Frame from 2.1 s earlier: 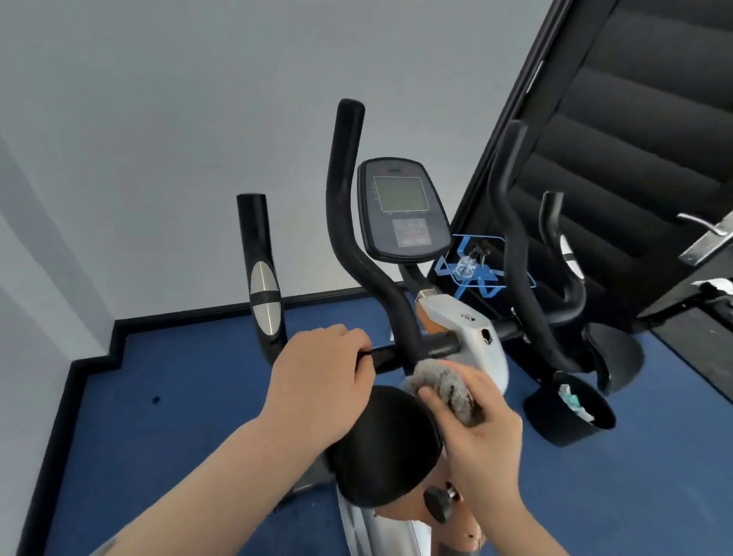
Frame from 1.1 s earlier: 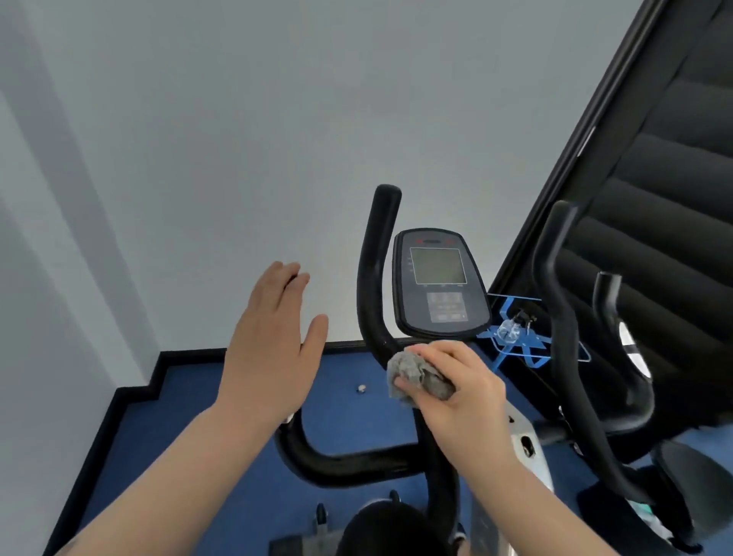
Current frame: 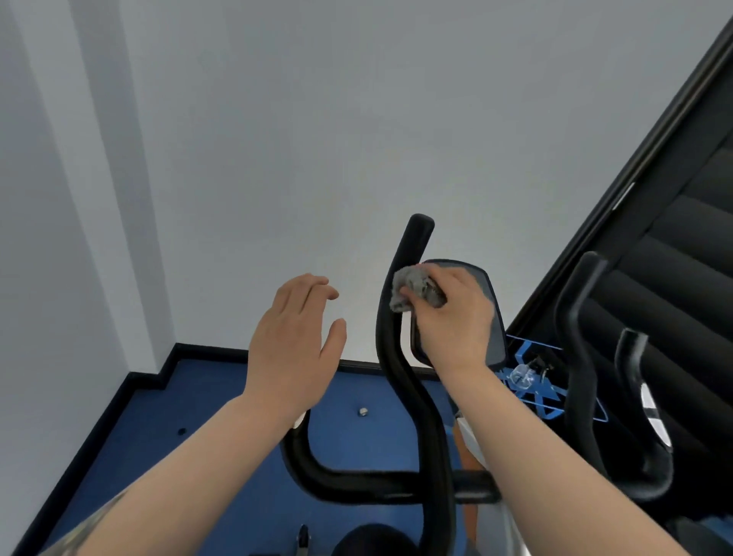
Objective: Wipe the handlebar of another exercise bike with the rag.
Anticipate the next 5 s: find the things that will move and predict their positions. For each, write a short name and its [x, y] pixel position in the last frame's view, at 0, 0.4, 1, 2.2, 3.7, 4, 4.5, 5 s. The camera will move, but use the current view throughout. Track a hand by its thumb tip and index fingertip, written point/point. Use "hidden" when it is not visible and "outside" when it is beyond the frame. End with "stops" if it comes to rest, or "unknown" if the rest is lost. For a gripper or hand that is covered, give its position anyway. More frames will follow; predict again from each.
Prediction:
grey rag: [413, 288] [436, 215] [421, 267] [474, 252] [467, 506] [493, 546] [477, 467] [497, 460]
left hand: [336, 320]/[334, 299] [338, 319]/[337, 302] [338, 319]/[334, 311] [336, 320]/[333, 314] [417, 471]/[422, 434] [424, 480]/[427, 438] [418, 479]/[421, 441] [397, 500]/[396, 449]
right hand: [408, 284]/[415, 270] [433, 217]/[431, 212] [411, 260]/[424, 252] [463, 246]/[461, 256] [452, 515]/[450, 485] [474, 553]/[475, 523] [465, 467]/[478, 464] [481, 476]/[472, 437]

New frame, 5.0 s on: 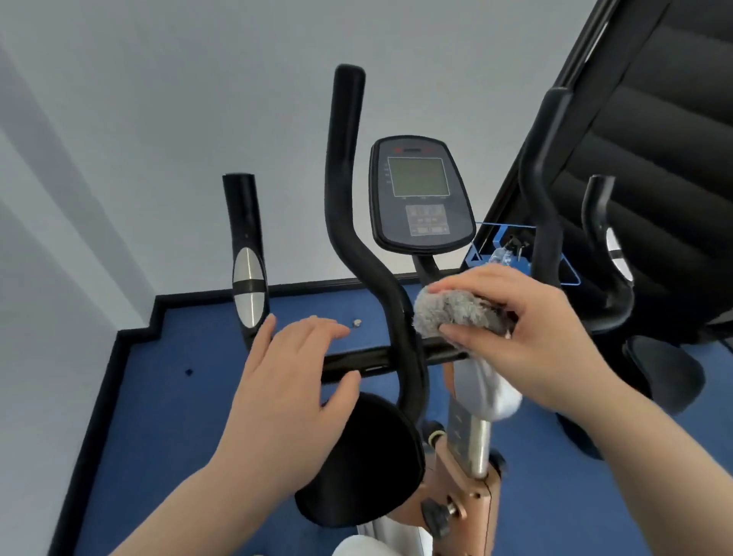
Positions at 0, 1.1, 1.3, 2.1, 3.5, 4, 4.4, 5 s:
grey rag: [456, 312] [341, 361] [288, 350] [260, 335] [252, 191] [229, 177] [233, 285] [263, 353]
left hand: [360, 368]/[358, 326] [303, 410]/[258, 338] [298, 407]/[253, 347] [242, 344]/[232, 290] [196, 269]/[204, 219] [199, 262]/[216, 225] [157, 267]/[185, 231] [237, 301]/[269, 262]
right hand: [442, 331]/[429, 296] [337, 379]/[312, 358] [273, 366]/[291, 360] [236, 343]/[248, 325] [247, 191]/[232, 185] [226, 186]/[206, 161] [246, 294]/[214, 263] [259, 368]/[259, 313]

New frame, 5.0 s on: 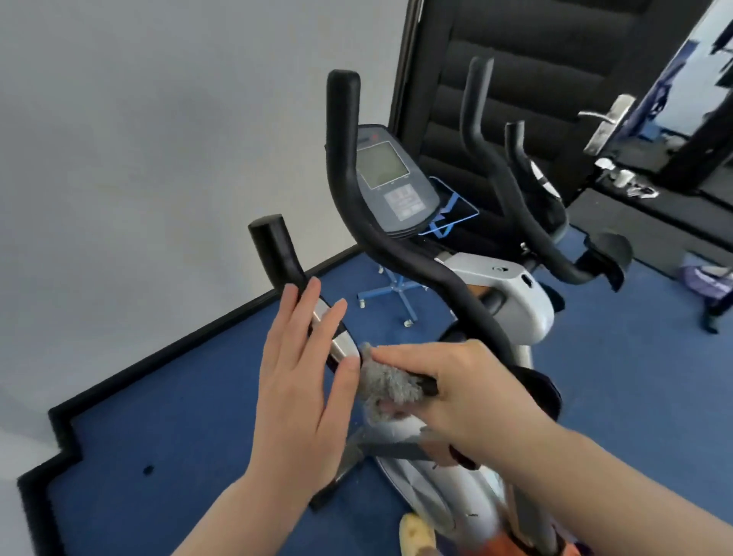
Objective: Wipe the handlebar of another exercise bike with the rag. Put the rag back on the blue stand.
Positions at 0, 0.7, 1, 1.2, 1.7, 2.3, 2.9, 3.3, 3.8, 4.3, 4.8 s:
grey rag: [387, 384] [445, 345] [387, 391] [421, 447] outside hidden hidden hidden outside outside outside
left hand: [350, 348]/[348, 297] [394, 392]/[373, 330] [380, 435]/[359, 371] [366, 514]/[348, 437] outside outside unknown
right hand: [389, 399]/[361, 350] [456, 344]/[436, 327] [387, 391]/[383, 362] [412, 454]/[401, 412] outside unknown

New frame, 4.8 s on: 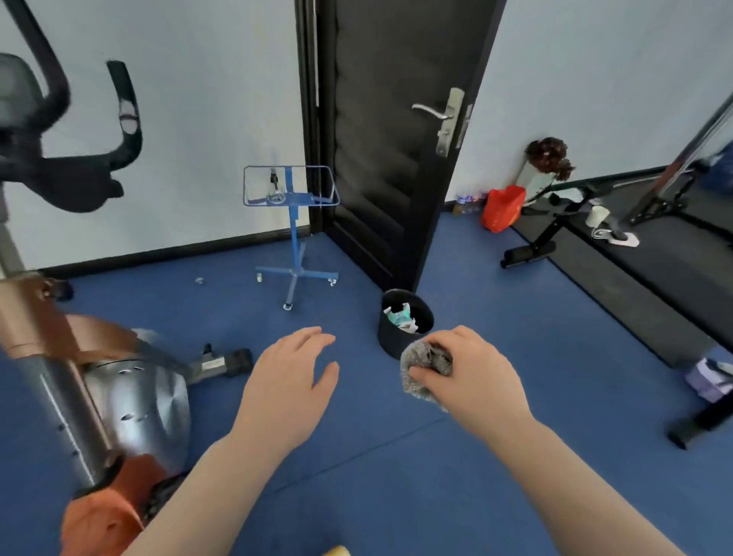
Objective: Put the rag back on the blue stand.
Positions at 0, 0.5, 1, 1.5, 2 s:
grey rag: [424, 367] [383, 220] [337, 149] [302, 165] [294, 193]
left hand: [335, 362]/[335, 336] [321, 220]/[317, 211] [292, 155]/[288, 151] [265, 155]/[265, 154] [259, 169]/[259, 168]
right hand: [413, 365]/[419, 350] [375, 221]/[377, 213] [332, 149]/[332, 144] [302, 164]/[302, 161] [296, 191]/[298, 190]

